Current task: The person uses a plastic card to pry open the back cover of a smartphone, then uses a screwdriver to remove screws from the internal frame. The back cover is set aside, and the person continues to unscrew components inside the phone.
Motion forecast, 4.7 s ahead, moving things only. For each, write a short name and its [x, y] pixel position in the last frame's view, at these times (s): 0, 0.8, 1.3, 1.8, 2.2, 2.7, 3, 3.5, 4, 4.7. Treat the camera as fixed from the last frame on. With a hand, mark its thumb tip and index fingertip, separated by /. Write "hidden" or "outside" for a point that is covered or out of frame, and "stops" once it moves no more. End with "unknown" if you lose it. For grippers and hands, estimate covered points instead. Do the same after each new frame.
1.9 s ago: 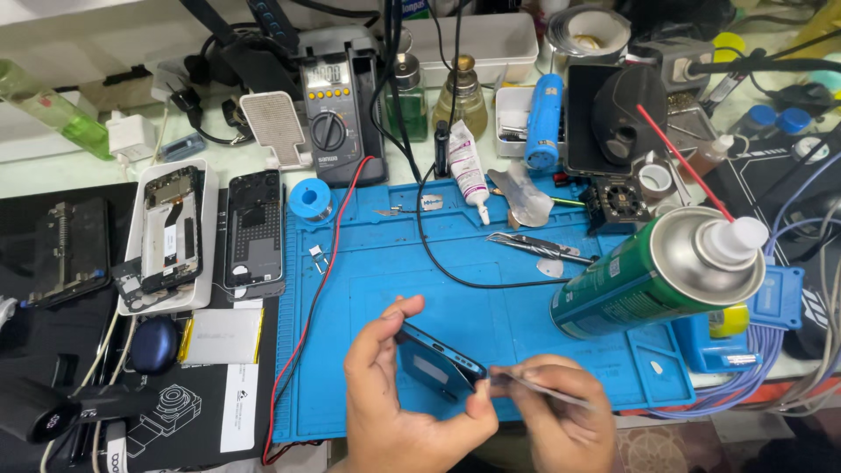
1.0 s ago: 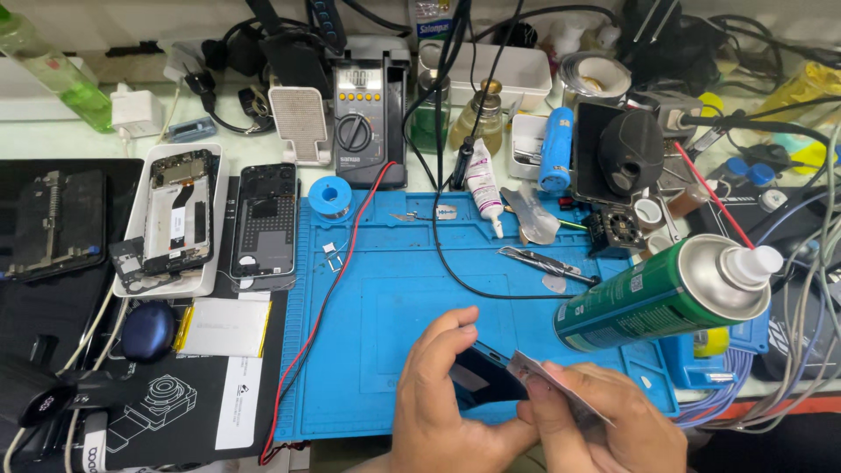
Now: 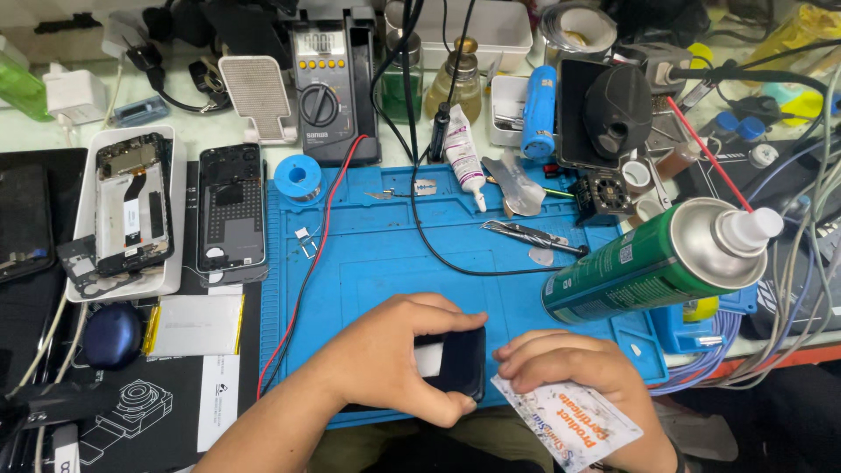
dark blue smartphone body: [440, 368] [411, 373] [357, 388] [364, 366] [373, 377] [381, 369] [382, 361] [379, 350] stops
dark blue phone back cover: [440, 360] [426, 362] [357, 384] [364, 362] [373, 367] [381, 358] [382, 350] [380, 340] stops
white plastic card with orange print: [568, 419] [506, 425] [498, 409] [492, 398] [498, 406] [511, 401] [535, 380] [509, 394] [500, 407] [499, 399]
left hand: [460, 417]/[482, 328] [437, 403]/[462, 358] [445, 391]/[464, 359] [438, 380]/[428, 362] [446, 406]/[426, 385] [456, 377]/[433, 383] [460, 367]/[434, 377] [454, 354]/[433, 364] [450, 354]/[431, 360] [453, 345]/[433, 353]
right hand: [530, 429]/[521, 389] [477, 416]/[471, 379] [461, 400]/[464, 366] [441, 383]/[454, 355] [469, 405]/[472, 373] [490, 400]/[484, 373] [496, 382]/[498, 364] [487, 398]/[479, 359] [479, 399]/[472, 363] [480, 394]/[474, 359]

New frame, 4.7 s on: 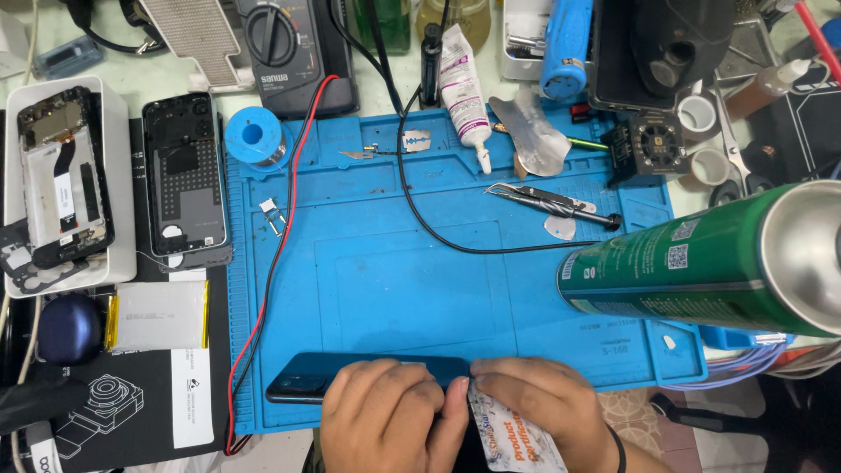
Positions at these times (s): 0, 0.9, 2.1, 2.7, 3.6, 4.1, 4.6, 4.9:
dark blue smartphone body: [368, 385] [364, 407] [377, 378] [381, 384] [386, 386] [383, 394] [381, 393] [380, 402]
dark blue phone back cover: [368, 372] [364, 394] [377, 365] [382, 371] [387, 372] [384, 381] [381, 379] [380, 388]
white plastic card with orange print: [513, 434] [498, 459] [522, 427] [512, 421] [514, 420] [525, 419] [509, 410] [513, 416]
left hand: [459, 382]/[434, 396] [431, 443]/[424, 436] [467, 372]/[440, 397] [470, 383]/[441, 401] [474, 379]/[448, 401] [473, 389]/[446, 411] [472, 403]/[446, 411] [448, 431]/[443, 425]
right hand: [490, 425]/[484, 384] [495, 435]/[479, 402] [500, 425]/[491, 381] [487, 418]/[488, 378] [490, 414]/[492, 377] [494, 420]/[495, 383] [483, 399]/[483, 371] [491, 411]/[483, 380]

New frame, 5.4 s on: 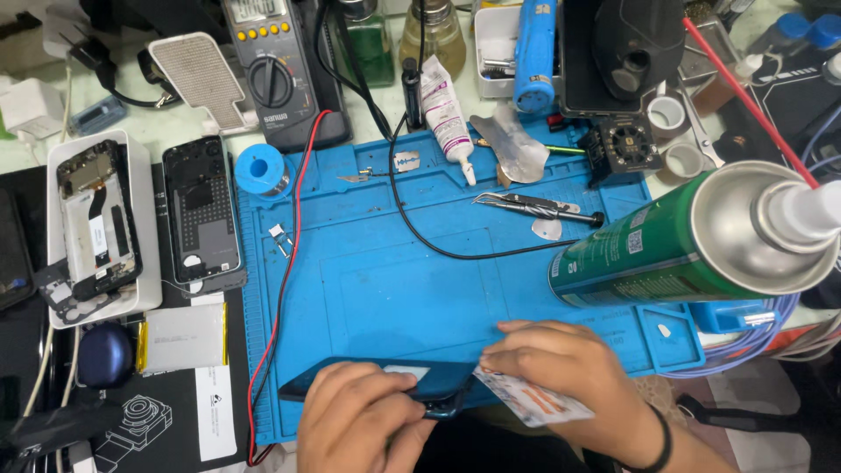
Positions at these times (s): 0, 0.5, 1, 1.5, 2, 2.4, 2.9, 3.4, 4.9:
dark blue smartphone body: [394, 392] [365, 412] [313, 401] [319, 381] [308, 389] [311, 423] [318, 421] [331, 432] [345, 444]
dark blue phone back cover: [388, 377] [365, 390] [313, 385] [319, 372] [308, 377] [313, 404] [324, 397] [331, 399] [344, 398]
white plastic card with orange print: [532, 397] [457, 442] [356, 440] [338, 436] [366, 431] [390, 469] [390, 463] [454, 437] [437, 426]
left hand: [436, 413]/[411, 406] [371, 426]/[312, 416] [311, 420]/[251, 409] [311, 408]/[266, 383] [310, 391]/[254, 382] [330, 411]/[276, 425] [333, 396]/[285, 440] [328, 401]/[296, 431] [348, 441]/[351, 398]
right hand: [499, 408]/[483, 361] [501, 464]/[435, 400] [370, 459]/[328, 416] [366, 428]/[333, 386] [361, 455]/[341, 387] [378, 454]/[370, 408] [388, 448]/[387, 409] [420, 432]/[424, 402] [401, 417]/[405, 388]

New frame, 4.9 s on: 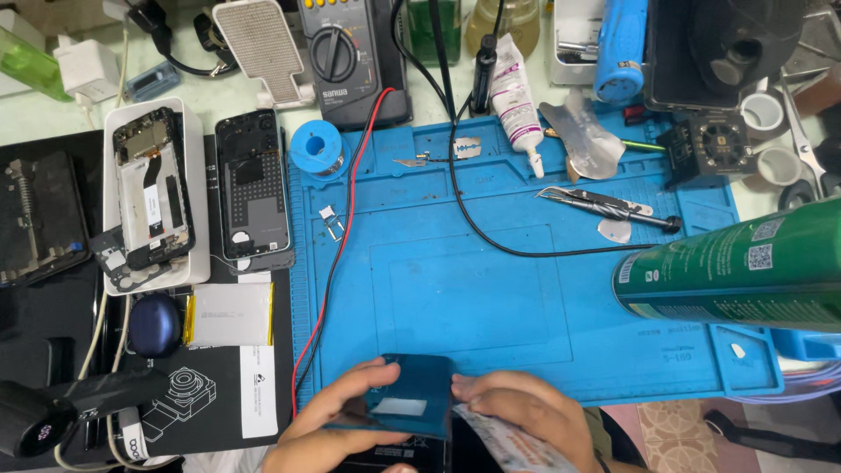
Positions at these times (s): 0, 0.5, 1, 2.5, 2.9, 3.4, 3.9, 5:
dark blue smartphone body: [401, 447] [398, 436] [398, 446] [394, 427] [395, 427] [394, 426] [393, 424] [366, 398]
dark blue phone back cover: [401, 397] [399, 379] [399, 394] [386, 372] [385, 366] [380, 364] [382, 365] [371, 373]
white plastic card with orange print: [510, 443] [480, 443] [492, 439] [463, 425] [477, 425] [461, 407] [461, 405] [475, 427]
left hand: [404, 443]/[408, 398] [401, 458]/[405, 410] [386, 426]/[388, 354] [403, 388]/[380, 345] [396, 385]/[376, 342] [398, 378]/[379, 340] [394, 388]/[401, 355] [413, 402]/[345, 326]
right hand: [469, 428]/[473, 396] [475, 430]/[468, 401] [476, 427]/[469, 393] [461, 419]/[456, 382] [468, 417]/[461, 376] [463, 389]/[456, 360] [457, 387]/[448, 362] [477, 412]/[473, 369]

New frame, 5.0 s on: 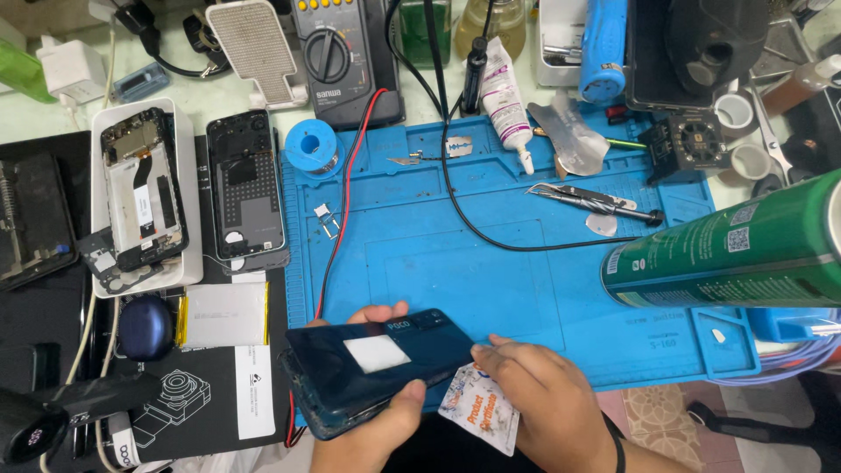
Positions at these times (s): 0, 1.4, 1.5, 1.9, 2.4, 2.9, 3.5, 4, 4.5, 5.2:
dark blue smartphone body: [374, 384] [381, 366] [394, 372] [400, 400] [388, 403] [392, 403] [394, 404] [403, 397] [396, 396] [395, 391]
dark blue phone back cover: [378, 359] [401, 327] [413, 333] [412, 370] [395, 374] [397, 380] [406, 369] [412, 365] [404, 363] [407, 351]
white plastic card with orange print: [481, 407] [493, 397] [502, 401] [509, 415] [491, 412] [495, 392] [505, 371] stops
green spray can with red straw: [736, 250] [736, 250] [736, 250] [736, 250] [736, 250] [789, 271] [610, 419] [592, 402] [816, 379] [760, 272]
left hand: [421, 385]/[351, 315] [461, 355]/[356, 295] [472, 358]/[371, 301] [476, 384]/[381, 330] [464, 378]/[360, 337] [466, 375]/[374, 344] [469, 356]/[381, 332] [469, 355]/[376, 344] [466, 354]/[364, 342] [467, 350]/[358, 328]
right hand: [483, 394]/[478, 352] [503, 388]/[497, 347] [501, 385]/[495, 349] [510, 391]/[504, 354] [540, 438]/[546, 359] [744, 282]/outside [590, 472]/[579, 378] [578, 454]/[565, 368] outside/[832, 335] [567, 404]/[566, 355]

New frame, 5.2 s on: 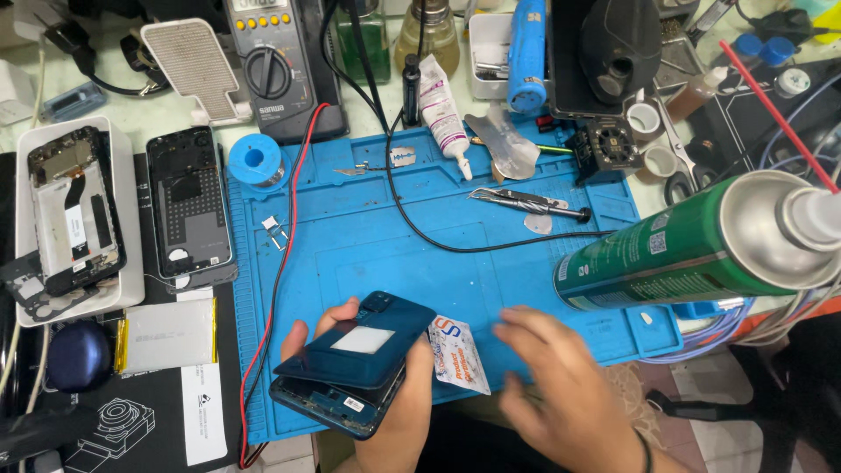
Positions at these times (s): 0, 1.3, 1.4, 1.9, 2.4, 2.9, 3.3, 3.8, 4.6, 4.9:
dark blue smartphone body: [348, 381] [342, 354] [339, 361] [328, 375] [338, 374] [346, 375] [353, 375] [353, 366] [347, 346] [357, 349]
dark blue phone back cover: [359, 342] [347, 324] [342, 328] [328, 342] [340, 353] [349, 346] [360, 335] [370, 321] [362, 321] [388, 296]
white plastic card with orange print: [457, 353] [505, 320] [499, 298] [479, 281] stops
left hand: [419, 337]/[308, 322] [369, 346]/[313, 287] [363, 354]/[305, 284] [350, 367]/[298, 283] [375, 377]/[324, 290] [376, 368]/[331, 289] [369, 362]/[342, 283] [368, 363]/[341, 280] [377, 341]/[377, 303] [374, 351]/[378, 318]
right hand: [514, 380]/[508, 332] [486, 336]/[501, 288] [481, 310]/[516, 250] [444, 360]/[426, 307] [446, 359]/[421, 313] [440, 335]/[425, 317] [455, 342]/[438, 326] [457, 334]/[443, 331] [396, 363]/[387, 317] [424, 333]/[410, 319]

